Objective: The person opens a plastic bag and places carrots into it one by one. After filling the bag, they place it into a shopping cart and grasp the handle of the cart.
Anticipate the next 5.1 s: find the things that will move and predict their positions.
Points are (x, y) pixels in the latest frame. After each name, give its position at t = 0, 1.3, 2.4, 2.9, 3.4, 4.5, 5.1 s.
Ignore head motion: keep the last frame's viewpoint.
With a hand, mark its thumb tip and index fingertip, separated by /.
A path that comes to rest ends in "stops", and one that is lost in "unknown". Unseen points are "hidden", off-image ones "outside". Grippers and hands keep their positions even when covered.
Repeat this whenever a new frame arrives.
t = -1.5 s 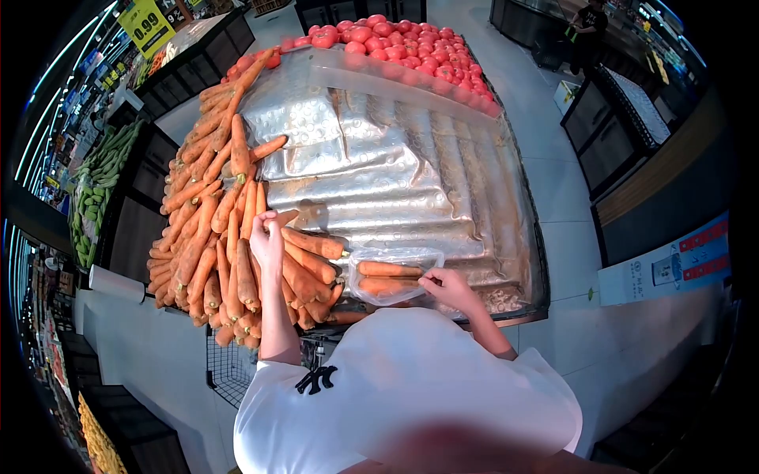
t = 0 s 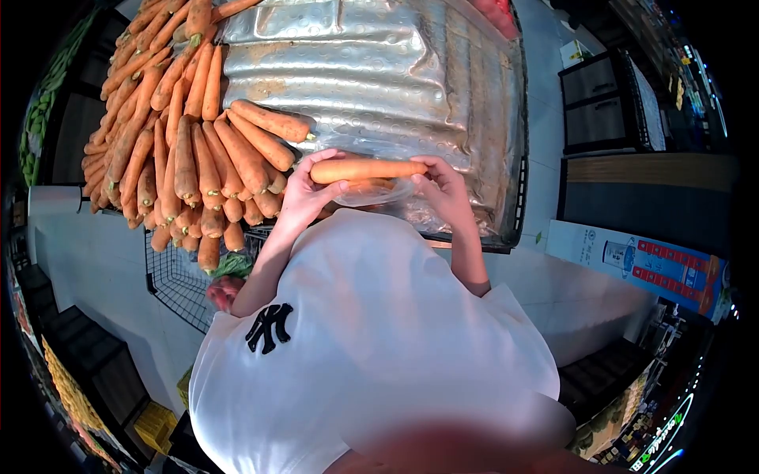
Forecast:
clear plastic bag: (374, 190) (366, 176) (361, 171) (360, 171) (364, 168) (369, 168) (373, 162)
slender carrot: (368, 169) (384, 160) (381, 148) (374, 152) (365, 163) (370, 172) (370, 172)
thick carrot with pale stem: (270, 121) (270, 121) (270, 121) (270, 121) (270, 121) (280, 99) (356, 167)
left hand: (346, 183)/(336, 151) (339, 175)/(338, 161) (343, 176)/(341, 164) (333, 167)/(332, 151) (332, 177)/(324, 156) (284, 103)/(265, 70) (305, 152)/(311, 143)
right hand: (413, 178)/(412, 162) (417, 160)/(418, 166) (403, 177)/(407, 171) (396, 169)/(399, 162) (380, 176)/(379, 156) (398, 187)/(404, 193) (396, 192)/(400, 168)

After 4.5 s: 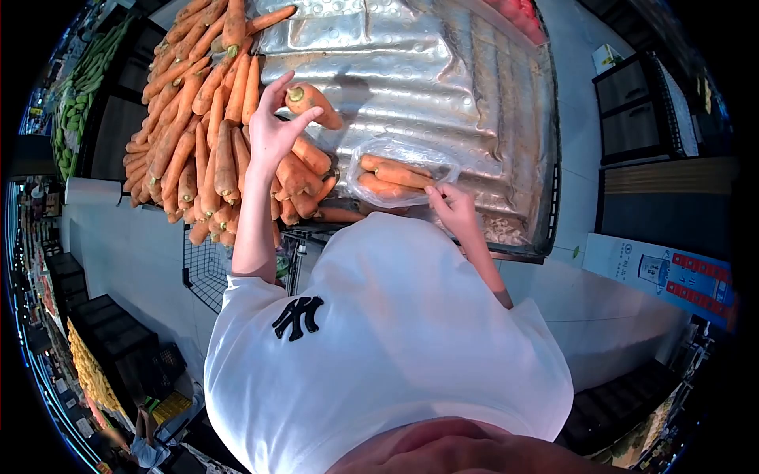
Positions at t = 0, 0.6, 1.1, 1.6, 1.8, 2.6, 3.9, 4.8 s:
thick carrot with pale stem: (313, 105) (385, 169) (392, 170) (391, 168) (399, 172) (442, 173) (397, 151) (398, 154)
left hand: (316, 109)/(297, 78) (337, 154)/(344, 147) (348, 158)/(349, 140) (352, 162)/(351, 139) (364, 168)/(359, 142) (382, 167)/(375, 146) (369, 139)/(371, 133) (358, 118)/(361, 112)
right hand: (428, 190)/(435, 197) (424, 194)/(428, 171) (435, 193)/(437, 169) (447, 179)/(439, 183) (460, 170)/(447, 198) (496, 165)/(488, 185) (436, 171)/(447, 166) (469, 160)/(470, 157)

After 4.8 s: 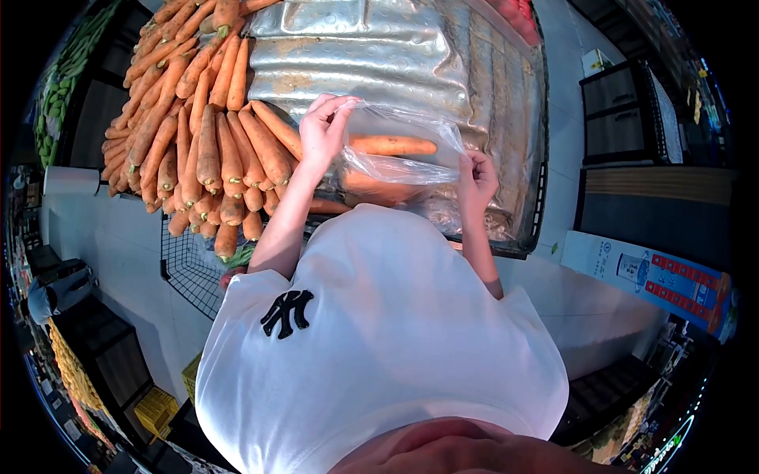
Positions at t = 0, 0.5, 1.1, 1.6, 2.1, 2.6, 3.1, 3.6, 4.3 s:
clear plastic bag: (397, 152) (396, 155) (392, 154) (387, 154) (388, 140) (380, 159) (387, 140) (382, 141) (387, 135)
thick carrot with pale stem: (391, 146) (392, 142) (392, 143) (385, 146) (382, 139) (373, 142) (366, 134) stops
left hand: (353, 107)/(356, 101) (364, 132)/(335, 114) (349, 131)/(335, 114) (326, 125)/(327, 107) (350, 140)/(340, 111) (346, 159)/(344, 156) (346, 135)/(349, 116) (390, 121)/(401, 84) (223, 158)/(189, 152)
right hand: (463, 155)/(464, 153) (454, 159)/(456, 154) (443, 156)/(447, 156) (453, 151)/(456, 147) (431, 160)/(443, 145) (408, 141)/(420, 144) (403, 139)/(404, 134) (506, 185)/(503, 89) (421, 180)/(419, 185)

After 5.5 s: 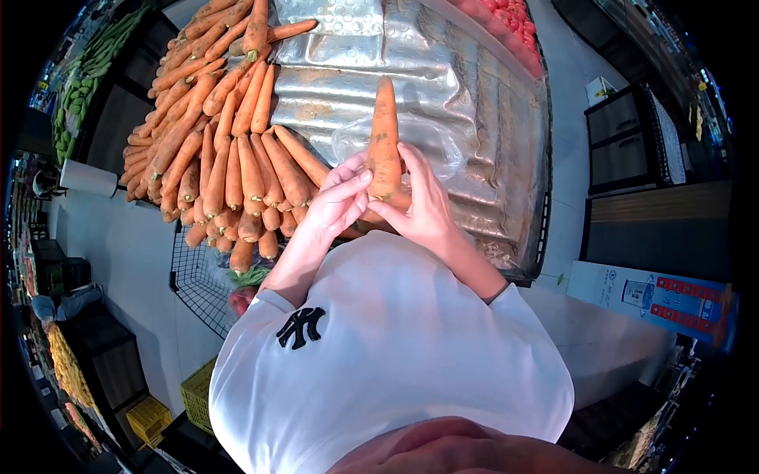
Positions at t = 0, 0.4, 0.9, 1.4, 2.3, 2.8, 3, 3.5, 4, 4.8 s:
dirt-streaked carrot: (384, 142) (374, 170) (393, 175) (401, 188) (473, 148) (387, 161) (388, 175) (394, 177) stops
smooth long carrot: (250, 169) (250, 169) (250, 169) (250, 169) (250, 169) (250, 169) (250, 169) (250, 169) (249, 164) (367, 178)
left hand: (366, 172)/(381, 147) (348, 158)/(349, 136) (344, 165)/(346, 153) (372, 181)/(366, 162) (381, 200)/(382, 180) (378, 197)/(381, 190) (376, 197)/(380, 189) (328, 166)/(325, 158) (257, 169)/(244, 148) (375, 185)/(376, 153)
right hand: (378, 201)/(403, 145) (405, 201)/(418, 166) (435, 192)/(448, 159) (461, 186)/(448, 203) (506, 154)/(521, 125) (390, 174)/(382, 147) (392, 183)/(383, 167) (421, 188)/(427, 188) (432, 199)/(444, 210) (403, 219)/(414, 177)

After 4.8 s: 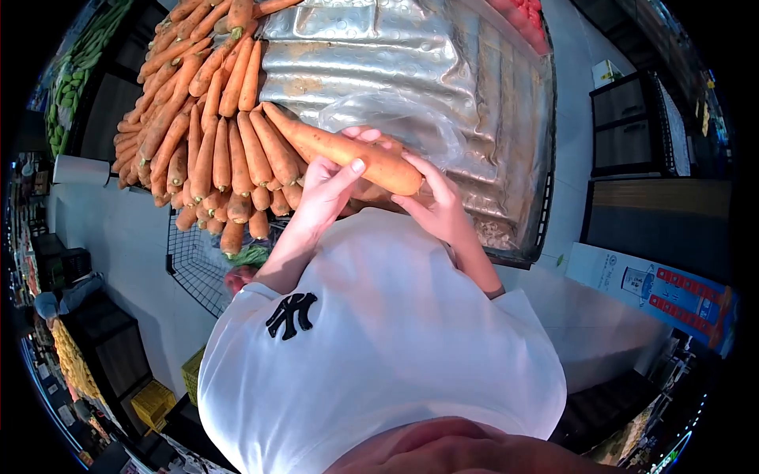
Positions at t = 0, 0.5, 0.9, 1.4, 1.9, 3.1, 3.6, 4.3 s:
clear plastic bag: (397, 142) (397, 142) (397, 142) (397, 142) (385, 142) stops
smooth long carrot: (353, 155) (379, 168) (385, 171) (454, 148) (408, 136) (408, 155) stops
left hand: (361, 163)/(362, 128) (353, 171)/(342, 133) (360, 173)/(349, 138) (372, 172)/(370, 143) (372, 189)/(379, 182) (324, 158)/(330, 159) (292, 176)/(306, 178) (262, 155)/(298, 163)
right hand: (393, 199)/(405, 154) (424, 194)/(433, 160) (442, 188)/(425, 182) (490, 159)/(494, 135) (403, 143)/(416, 109) (430, 180)/(436, 185) (423, 179)/(433, 188) (423, 182)/(435, 193)

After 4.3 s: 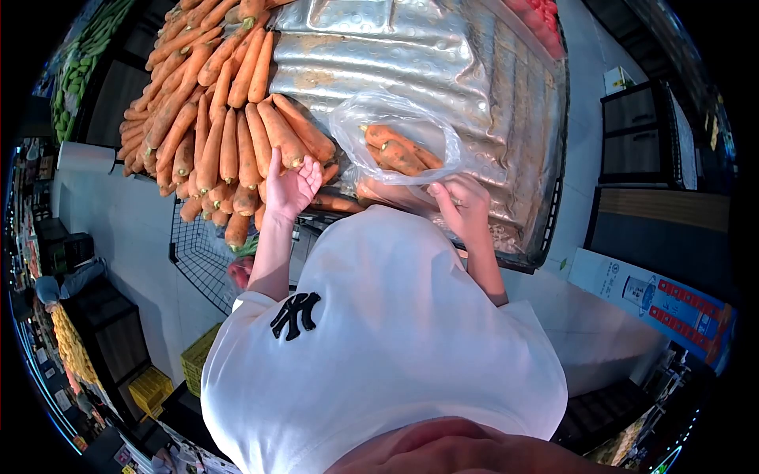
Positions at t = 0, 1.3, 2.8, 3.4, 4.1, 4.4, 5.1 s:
large thick carrot: (282, 135) (348, 162) (470, 142) (389, 134) (416, 132) stops
tapered carrot: (260, 141) (260, 141) (260, 141) (260, 141) (260, 141) (270, 130) (291, 127)
left hand: (270, 149)/(307, 158) (391, 185)/(383, 138) (391, 197)/(397, 187) (394, 199)/(397, 192) (357, 165)/(355, 157) (310, 153)/(294, 127) (278, 157)/(274, 121)
right hand: (434, 185)/(445, 196) (402, 201)/(420, 154) (490, 153)/(497, 110) (395, 145)/(399, 115) (439, 181)/(438, 178) (443, 186)/(440, 183) (436, 182)/(437, 171)

